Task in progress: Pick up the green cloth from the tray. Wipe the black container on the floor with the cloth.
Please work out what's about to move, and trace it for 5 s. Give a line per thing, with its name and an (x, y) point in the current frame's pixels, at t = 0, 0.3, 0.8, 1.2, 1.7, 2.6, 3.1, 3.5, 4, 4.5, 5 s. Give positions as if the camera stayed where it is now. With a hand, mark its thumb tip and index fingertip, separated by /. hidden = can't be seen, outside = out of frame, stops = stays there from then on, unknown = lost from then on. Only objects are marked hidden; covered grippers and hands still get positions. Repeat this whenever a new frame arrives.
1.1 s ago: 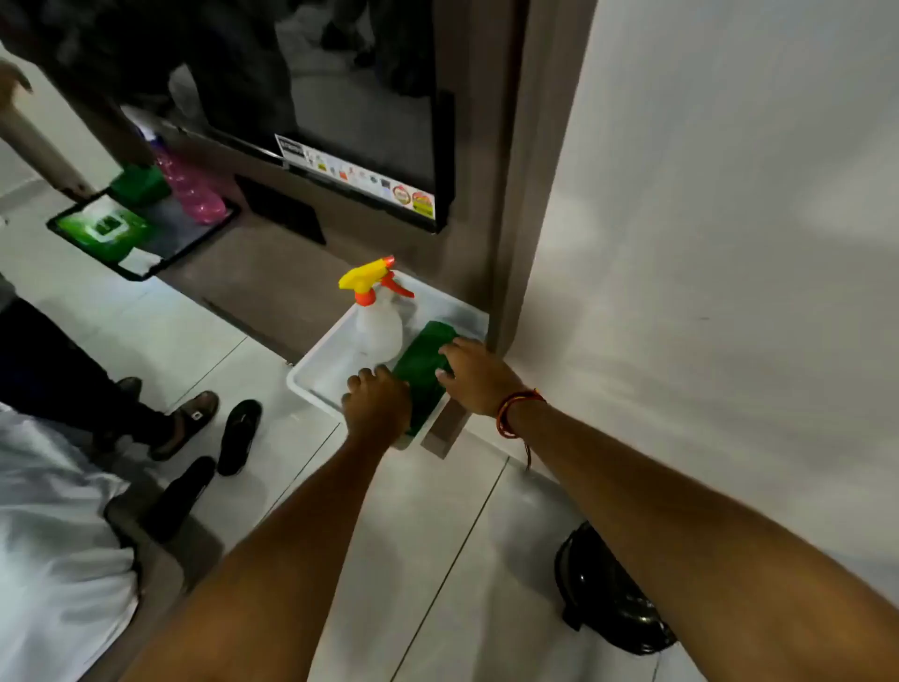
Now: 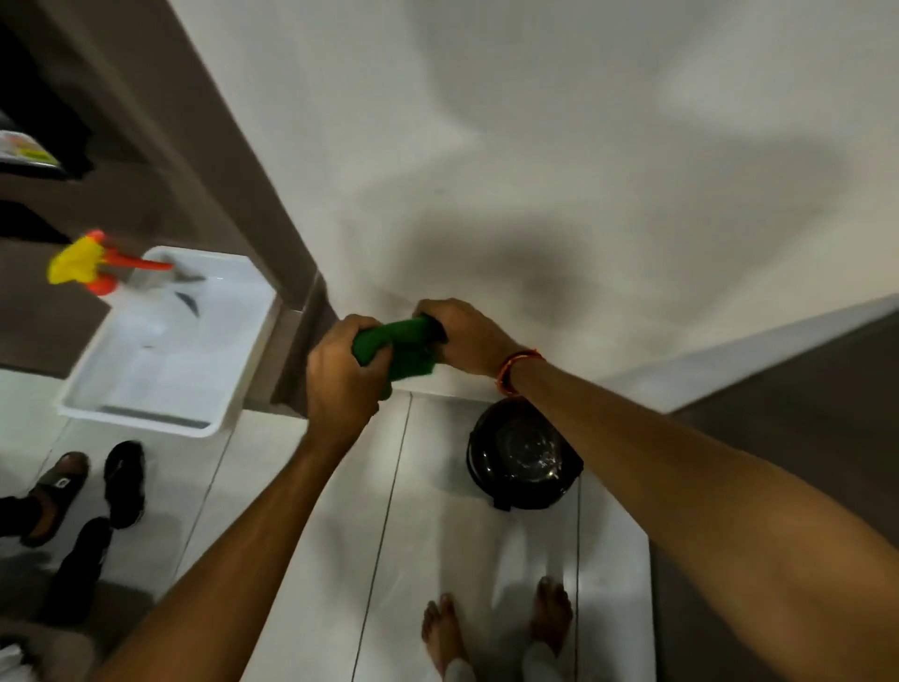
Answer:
green cloth: (399, 346) (514, 453) (534, 466) (546, 467) (556, 416) (558, 461) (545, 473) (571, 434) (569, 423) (545, 461) (536, 440)
left hand: (389, 342)/(385, 332) (492, 445)/(483, 424) (517, 455)/(503, 449) (496, 454)/(490, 431) (503, 454)/(494, 432) (504, 455)/(495, 430) (507, 457)/(497, 430) (505, 455)/(497, 430) (505, 454)/(497, 429) (511, 466)/(497, 431) (507, 462)/(502, 434)
right hand: (428, 345)/(421, 332) (533, 455)/(533, 440) (558, 461)/(567, 447) (524, 484)/(526, 458) (534, 424)/(539, 402) (544, 476)/(546, 451) (526, 495)/(525, 469) (552, 436)/(563, 418) (556, 419)/(568, 405) (528, 480)/(526, 457) (518, 456)/(518, 432)

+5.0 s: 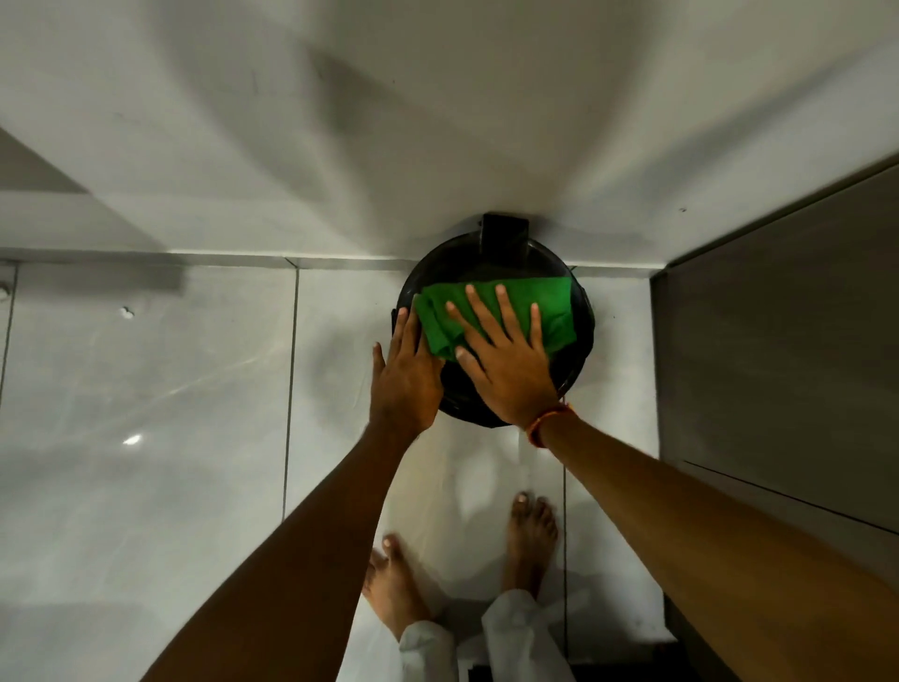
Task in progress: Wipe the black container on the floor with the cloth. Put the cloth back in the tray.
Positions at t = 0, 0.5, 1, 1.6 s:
green cloth: (494, 316) (531, 364) (366, 150) hidden
left hand: (445, 362)/(432, 312) (489, 359)/(473, 357) (9, 63)/(91, 2) unknown
right hand: (461, 350)/(459, 306) (497, 402)/(504, 341) (525, 123)/(444, 153) unknown

